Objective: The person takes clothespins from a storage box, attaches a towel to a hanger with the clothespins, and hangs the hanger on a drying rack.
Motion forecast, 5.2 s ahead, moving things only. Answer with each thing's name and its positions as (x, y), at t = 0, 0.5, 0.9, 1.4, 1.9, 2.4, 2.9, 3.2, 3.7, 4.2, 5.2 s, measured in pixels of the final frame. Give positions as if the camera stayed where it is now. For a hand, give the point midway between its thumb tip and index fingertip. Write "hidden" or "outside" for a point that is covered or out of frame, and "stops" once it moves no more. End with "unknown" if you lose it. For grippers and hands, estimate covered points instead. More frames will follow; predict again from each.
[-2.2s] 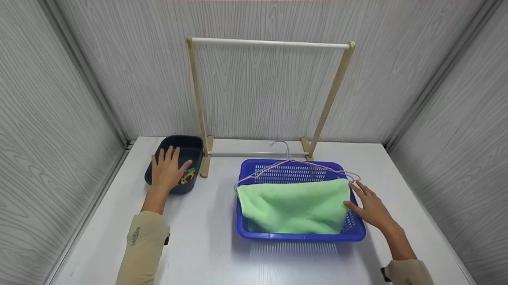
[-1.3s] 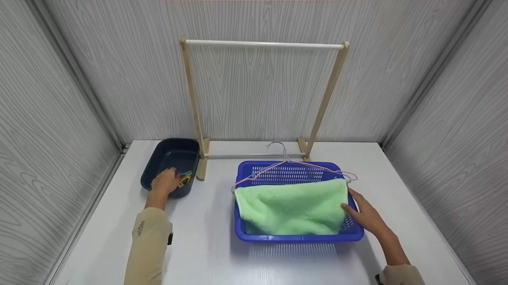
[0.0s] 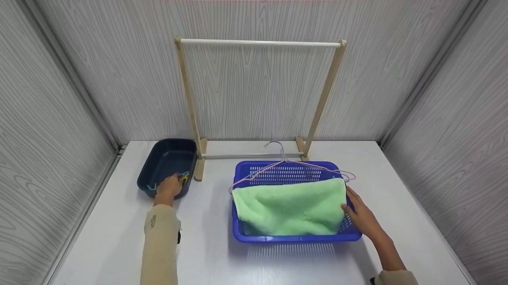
left hand: (177, 174) (178, 174) (178, 175) (177, 172) (176, 179) (174, 179) (172, 166) (174, 159) (178, 155) stops

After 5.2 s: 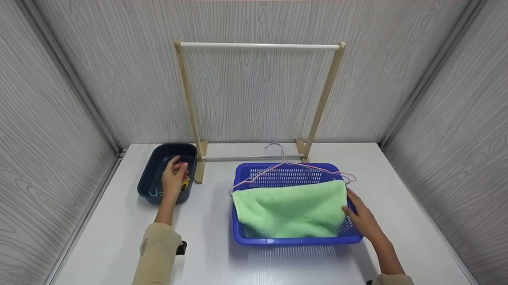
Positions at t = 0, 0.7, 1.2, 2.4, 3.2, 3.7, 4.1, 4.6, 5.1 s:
red clothespin: (181, 167) (186, 169) (190, 171) stops
pink wire hanger: (287, 163) (287, 163) (287, 163) (287, 163) (290, 156) (296, 154) (300, 158) (300, 162) (300, 163)
left hand: (180, 156) (189, 161) (192, 163) stops

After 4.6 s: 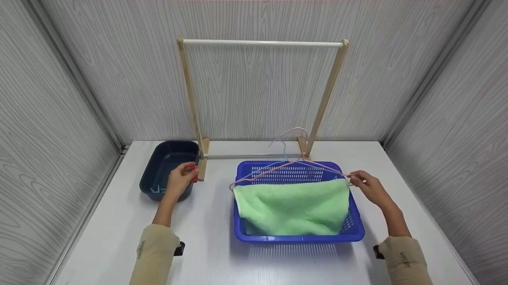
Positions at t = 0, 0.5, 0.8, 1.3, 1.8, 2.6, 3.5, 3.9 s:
red clothespin: (193, 172) (193, 172) (194, 172) (198, 169) (197, 170) (197, 166) (199, 158) (198, 152)
pink wire hanger: (302, 160) (301, 162) (301, 162) (300, 162) (302, 162) (303, 158) (313, 152) (315, 142)
light green towel: (292, 207) (292, 207) (292, 207) (292, 207) (292, 207) (294, 207) (297, 205) (298, 197)
left hand: (194, 163) (194, 164) (194, 163) (198, 161) (197, 162) (195, 157) (196, 149) (194, 145)
right hand: (346, 174) (345, 173) (345, 173) (343, 173) (345, 174) (350, 170) (359, 165) (362, 160)

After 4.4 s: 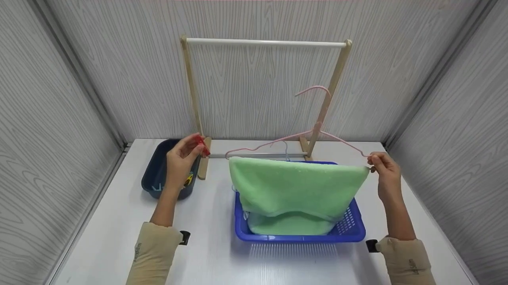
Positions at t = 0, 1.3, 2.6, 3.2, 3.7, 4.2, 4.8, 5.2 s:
red clothespin: (202, 146) (211, 143) (218, 150) (218, 154) (217, 156) (220, 152) stops
pink wire hanger: (317, 131) (305, 122) (303, 126) (302, 128) (303, 133) (303, 130) stops
light green towel: (298, 188) (285, 180) stops
left hand: (198, 137) (205, 136) (213, 145) stops
right hand: (367, 153) (358, 145) (357, 148) (356, 149) (358, 150) (356, 151) stops

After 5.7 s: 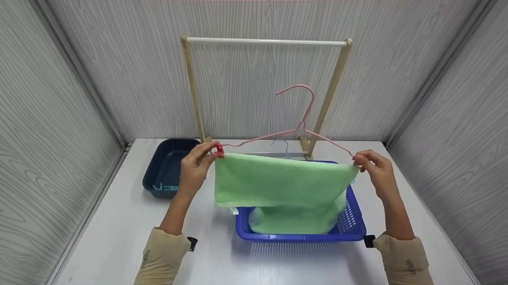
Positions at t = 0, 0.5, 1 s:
left hand: (214, 146) (210, 143) (193, 140)

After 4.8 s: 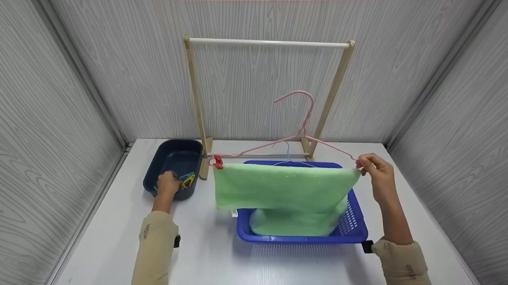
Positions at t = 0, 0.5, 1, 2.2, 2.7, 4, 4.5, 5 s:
yellow clothespin: (182, 184) (182, 180) (181, 177) (186, 168) (186, 166) (193, 158) (202, 157) (218, 158)
left hand: (175, 175) (174, 175) (175, 173) (182, 158) (180, 154) (190, 146) (199, 146) (215, 149)

